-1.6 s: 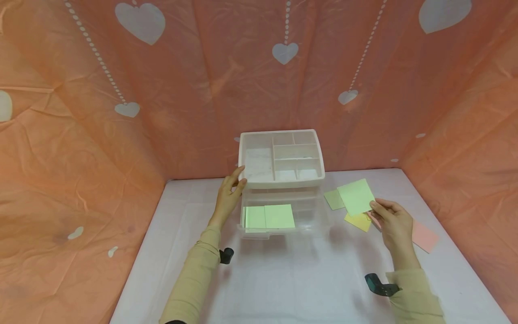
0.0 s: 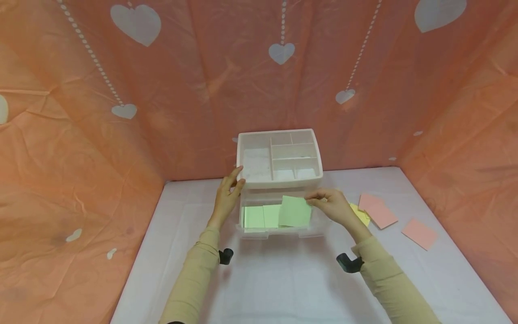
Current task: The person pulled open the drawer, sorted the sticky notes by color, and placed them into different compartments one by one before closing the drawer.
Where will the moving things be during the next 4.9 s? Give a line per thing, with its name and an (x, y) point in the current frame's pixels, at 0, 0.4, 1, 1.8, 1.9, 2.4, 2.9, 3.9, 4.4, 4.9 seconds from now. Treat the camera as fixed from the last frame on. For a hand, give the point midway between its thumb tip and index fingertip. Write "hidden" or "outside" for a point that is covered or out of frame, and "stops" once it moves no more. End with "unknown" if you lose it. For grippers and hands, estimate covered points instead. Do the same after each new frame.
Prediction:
right hand: (303, 200) (302, 203) (311, 193) (341, 184) (340, 187) (340, 203) (341, 206) (331, 210) (337, 208) (337, 209)

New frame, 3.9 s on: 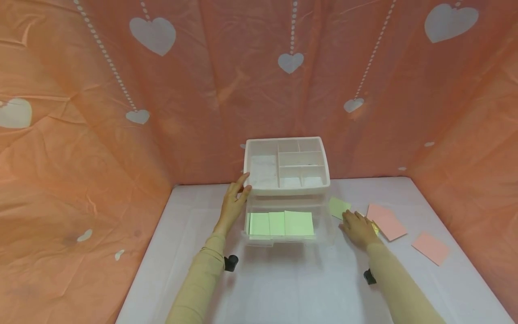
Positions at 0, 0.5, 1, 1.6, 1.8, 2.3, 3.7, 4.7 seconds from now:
green sticky note pad: (339, 208) (341, 213) (341, 215) (343, 216) (344, 216) (349, 205) (327, 191) (306, 221)
right hand: (339, 218) (345, 216) (345, 218) (347, 216) (351, 216) (360, 204) (340, 191) (315, 210)

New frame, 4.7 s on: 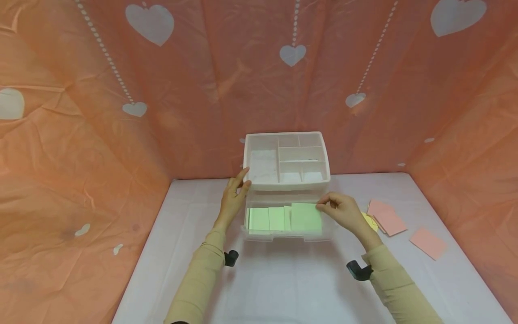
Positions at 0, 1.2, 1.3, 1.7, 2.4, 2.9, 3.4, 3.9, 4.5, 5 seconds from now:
green sticky note pad: (289, 219) (289, 219) (289, 219) (289, 219) (289, 219) (291, 214) (290, 206) (289, 197) hidden hidden
green sticky note pad: (306, 217) (307, 218) (307, 218) (307, 218) (307, 218) (307, 214) (306, 205) (304, 196) hidden hidden
clear plastic drawer: (287, 221) (287, 221) (287, 221) (287, 221) (287, 221) (287, 217) (287, 209) (286, 200) (287, 193) (287, 192)
right hand: (315, 206) (309, 210) (308, 212) (297, 235) (285, 245) (286, 238) (286, 228) (283, 215) (282, 204) (282, 202)

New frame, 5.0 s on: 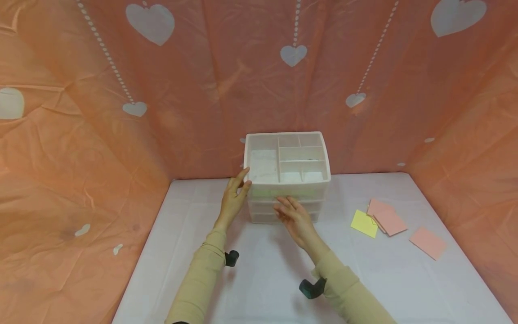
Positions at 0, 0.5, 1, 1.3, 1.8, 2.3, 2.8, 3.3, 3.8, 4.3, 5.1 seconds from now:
clear plastic drawer: (285, 206) (285, 206) (286, 208) (286, 208) (286, 211) (286, 216) (287, 222) (288, 228) (288, 232) stops
right hand: (282, 202) (283, 211) (284, 212) (284, 211) (284, 214) (287, 218) (288, 228) (289, 238) (289, 245) (289, 247) (317, 224)

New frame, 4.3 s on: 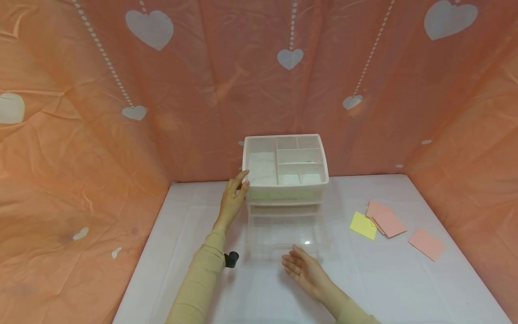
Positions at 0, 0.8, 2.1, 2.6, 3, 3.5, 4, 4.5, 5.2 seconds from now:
pink sticky note pad: (390, 224) (390, 224) (390, 224) (389, 222) (390, 224) (393, 224) (395, 216) (390, 205) (367, 194)
right hand: (288, 249) (316, 226) (391, 212) (393, 228) (394, 230) (401, 224) (402, 217) (400, 207) (378, 193)

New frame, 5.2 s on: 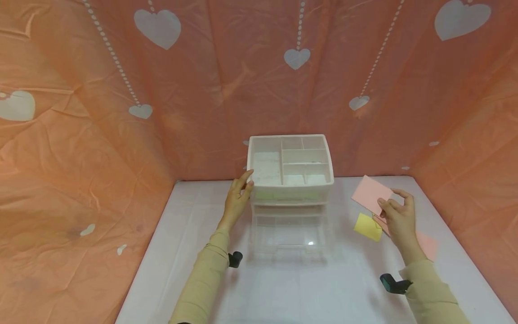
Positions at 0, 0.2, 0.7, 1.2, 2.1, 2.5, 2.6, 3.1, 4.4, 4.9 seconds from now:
pink sticky note pad: (372, 195) (363, 194) (336, 194) (306, 205) (273, 227) (269, 231) stops
right hand: (384, 195) (375, 193) (347, 189) (316, 197) (281, 215) (277, 219) (277, 220) (281, 219) (368, 197) (407, 214)

